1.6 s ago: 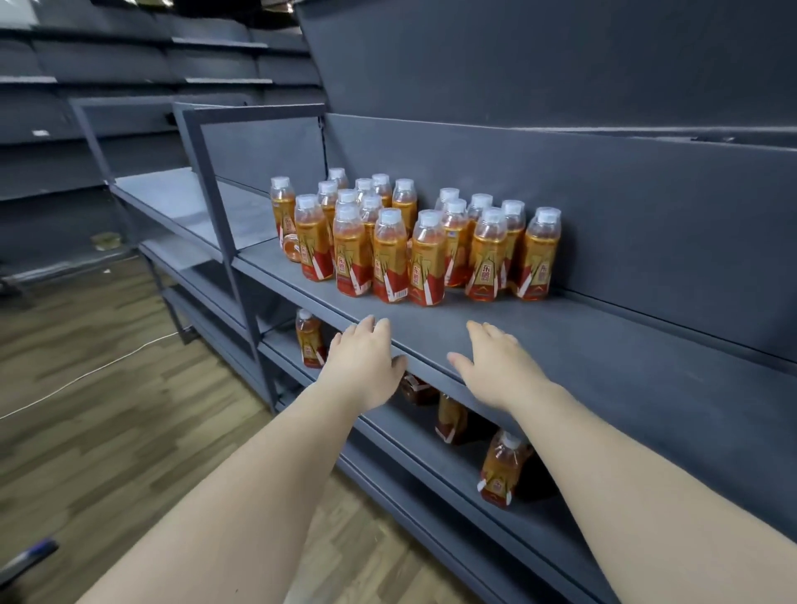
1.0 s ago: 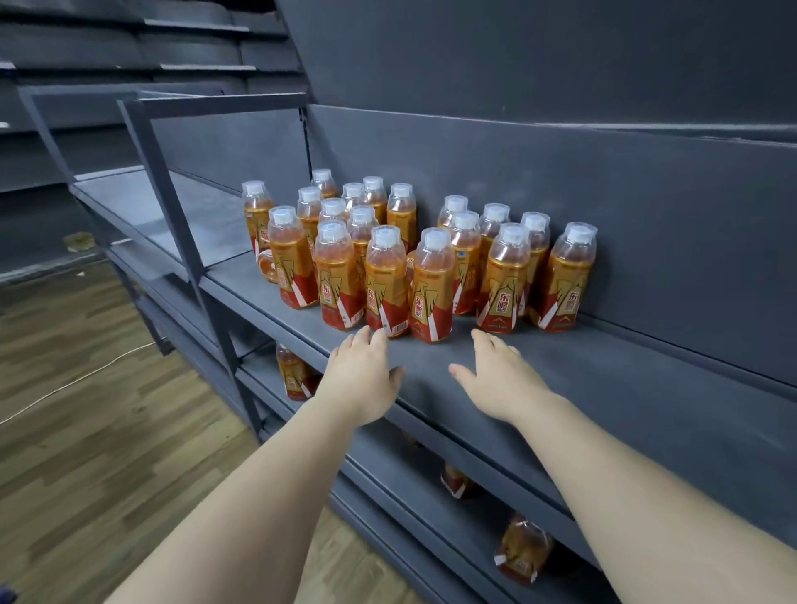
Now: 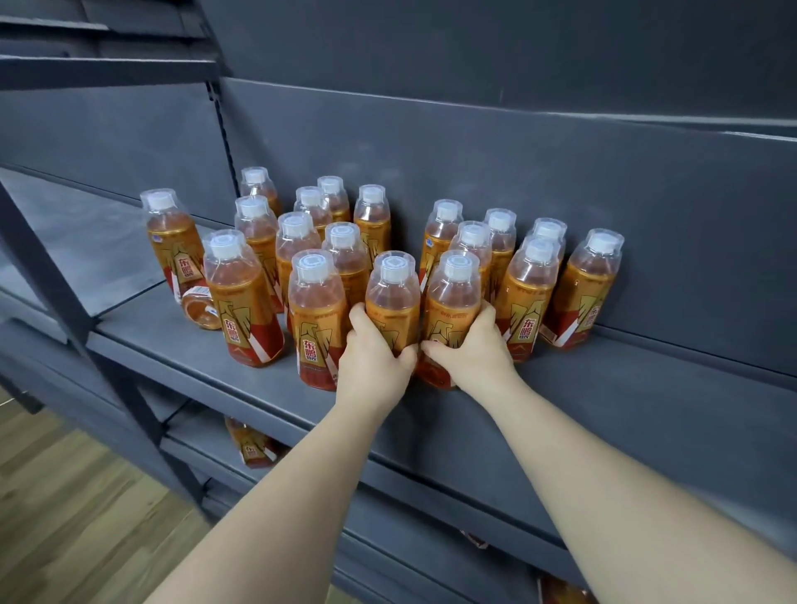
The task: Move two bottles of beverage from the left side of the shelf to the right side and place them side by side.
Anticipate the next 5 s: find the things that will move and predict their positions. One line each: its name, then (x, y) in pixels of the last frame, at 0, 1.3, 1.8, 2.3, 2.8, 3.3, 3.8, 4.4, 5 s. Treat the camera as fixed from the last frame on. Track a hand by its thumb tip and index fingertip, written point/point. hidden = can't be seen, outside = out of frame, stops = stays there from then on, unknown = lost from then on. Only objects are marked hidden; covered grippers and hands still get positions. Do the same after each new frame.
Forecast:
orange drink bottle with clear cap: (394, 315) (394, 316) (396, 315) (523, 368) outside hidden hidden hidden outside
orange drink bottle with clear cap: (451, 319) (458, 323) (471, 328) (622, 397) outside hidden hidden hidden hidden
left hand: (416, 340)/(363, 304) (420, 340)/(363, 301) (422, 338)/(370, 304) (549, 396)/(490, 338) outside/(783, 546) unknown
right hand: (422, 340)/(476, 301) (424, 340)/(480, 299) (439, 342)/(491, 315) (574, 403)/(644, 381) outside unknown

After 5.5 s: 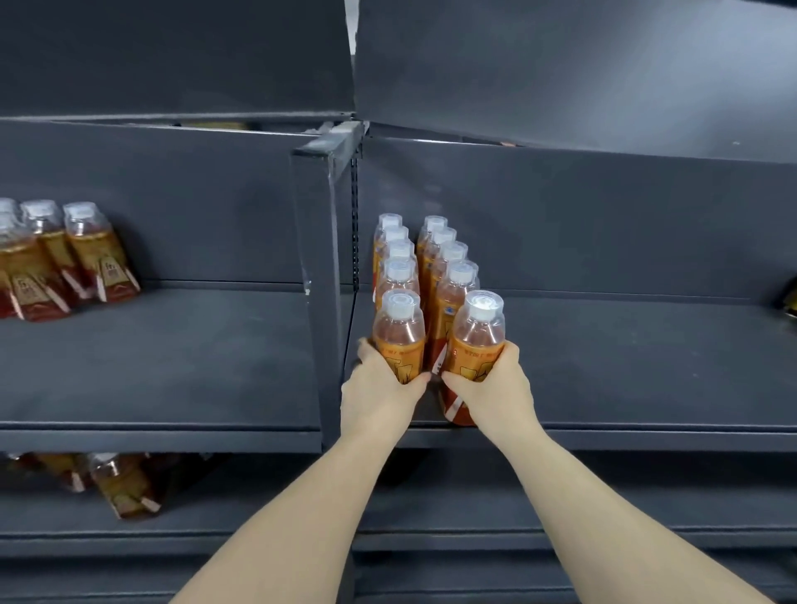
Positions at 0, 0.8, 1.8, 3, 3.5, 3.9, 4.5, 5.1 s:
left hand: (433, 368)/(362, 335) (421, 370)/(366, 328) (429, 386)/(370, 348) outside outside outside outside outside
right hand: (440, 369)/(484, 344) (437, 372)/(472, 343) (439, 392)/(494, 356) outside outside outside outside outside

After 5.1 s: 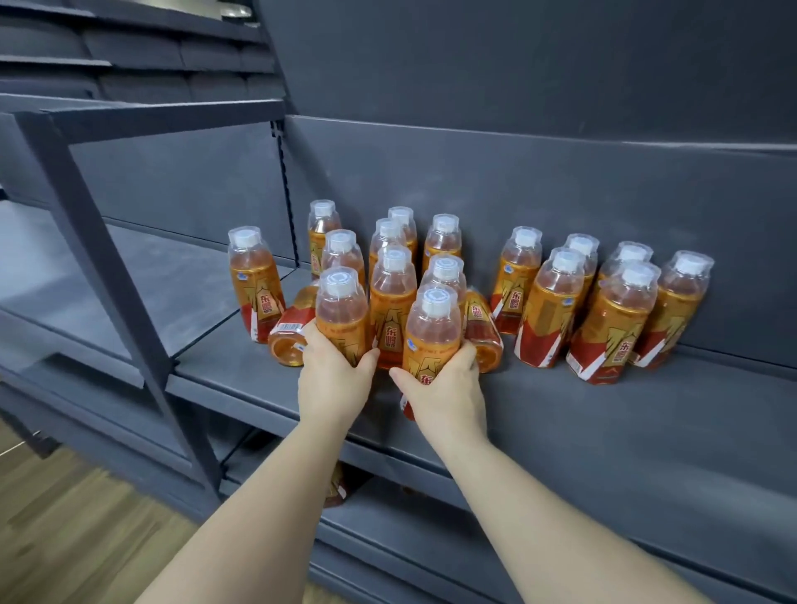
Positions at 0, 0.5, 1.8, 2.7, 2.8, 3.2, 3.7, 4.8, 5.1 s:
orange drink bottle with clear cap: (342, 326) (349, 329) outside hidden hidden hidden hidden outside outside
orange drink bottle with clear cap: (431, 350) (439, 354) outside hidden hidden hidden hidden outside outside
left hand: (378, 344)/(322, 320) (380, 344)/(329, 325) outside unknown
right hand: (391, 367)/(461, 337) (408, 368)/(467, 339) outside unknown

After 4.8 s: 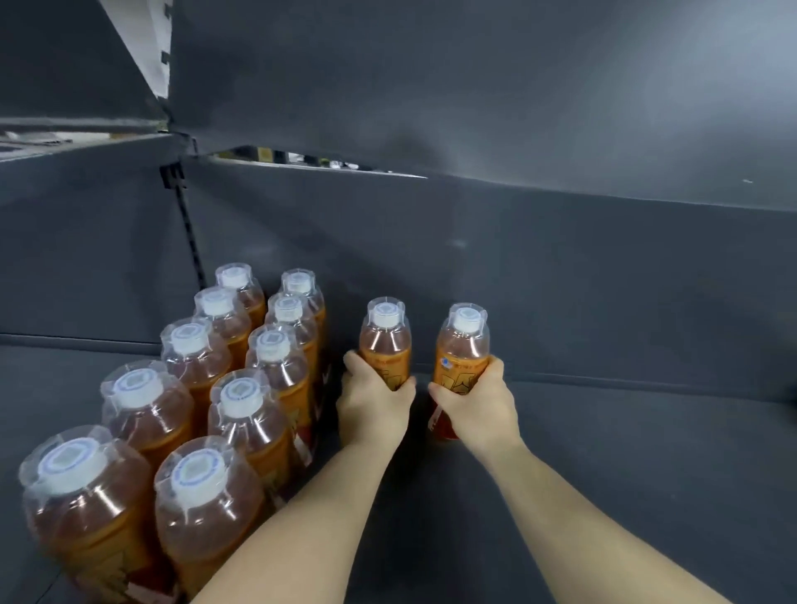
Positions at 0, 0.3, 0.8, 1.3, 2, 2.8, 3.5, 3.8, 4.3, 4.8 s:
orange drink bottle with clear cap: (386, 355) (373, 335) (371, 329) (372, 328) (372, 329) (370, 341) (370, 341) (370, 341) (370, 341) hidden
orange drink bottle with clear cap: (460, 366) (444, 340) (436, 334) (432, 334) (431, 333) (432, 344) (432, 344) (432, 344) (432, 344) hidden
left hand: (412, 373)/(358, 351) (396, 349)/(346, 335) (394, 356)/(339, 328) (390, 359)/(341, 334) (393, 361)/(341, 334) (432, 444)/(397, 397) outside/(345, 600) outside unknown
right hand: (432, 382)/(470, 361) (416, 356)/(449, 334) (409, 357)/(451, 328) (409, 360)/(445, 336) (406, 363)/(446, 337) (446, 429)/(455, 392) outside/(437, 577) outside unknown

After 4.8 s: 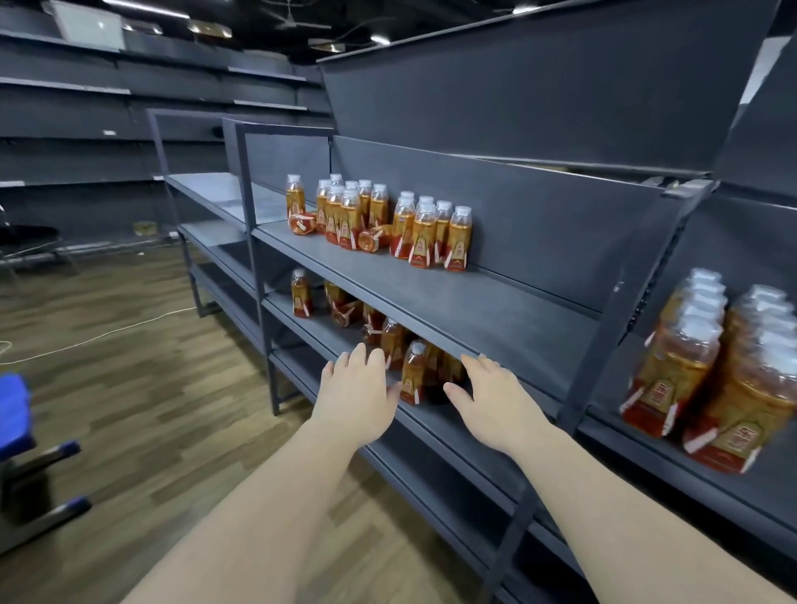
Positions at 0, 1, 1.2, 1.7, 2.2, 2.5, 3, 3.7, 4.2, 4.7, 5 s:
orange drink bottle with clear cap: (403, 229) (403, 229) (403, 229) (403, 229) (403, 229) (405, 223) (405, 228) (407, 230) (408, 230) (427, 244) (439, 265)
orange drink bottle with clear cap: (423, 235) (423, 235) (423, 235) (423, 235) (423, 235) (424, 235) (427, 237) (431, 238) (431, 239) (448, 252) (460, 282)
left hand: (398, 378)/(381, 365) (353, 279)/(343, 272) (369, 275)/(359, 265) (388, 254)/(381, 247) (400, 236)/(392, 224) (410, 235)/(396, 219) (406, 239)/(400, 222) (413, 239)/(402, 224) (413, 238)/(404, 226) (430, 252)/(425, 237) (442, 278)/(438, 260)
right hand: (448, 380)/(462, 354) (385, 278)/(397, 266) (396, 274)/(408, 263) (406, 256)/(424, 248) (408, 244)/(440, 237) (408, 239)/(436, 237) (413, 240)/(436, 240) (416, 244)/(441, 241) (417, 242)/(442, 241) (432, 254)/(460, 255) (443, 283)/(476, 286)

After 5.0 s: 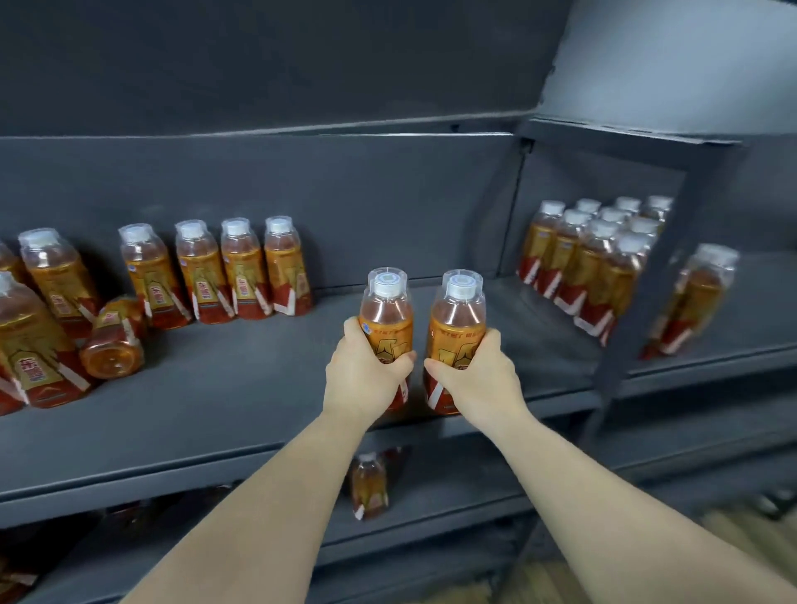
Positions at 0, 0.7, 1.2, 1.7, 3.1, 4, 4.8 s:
orange drink bottle with clear cap: (387, 333) (710, 420) outside outside (682, 252) (630, 249) (628, 250)
orange drink bottle with clear cap: (455, 340) outside outside outside (741, 254) (676, 242) (668, 244)
left hand: (413, 349)/(374, 325) (755, 460)/(691, 404) outside outside (708, 258)/(671, 246) (654, 255)/(619, 243) (650, 259)/(617, 242)
right hand: (428, 356)/(470, 331) (780, 466)/outside outside outside (726, 264)/(745, 250) (664, 255)/(675, 243) (660, 261)/(669, 246)

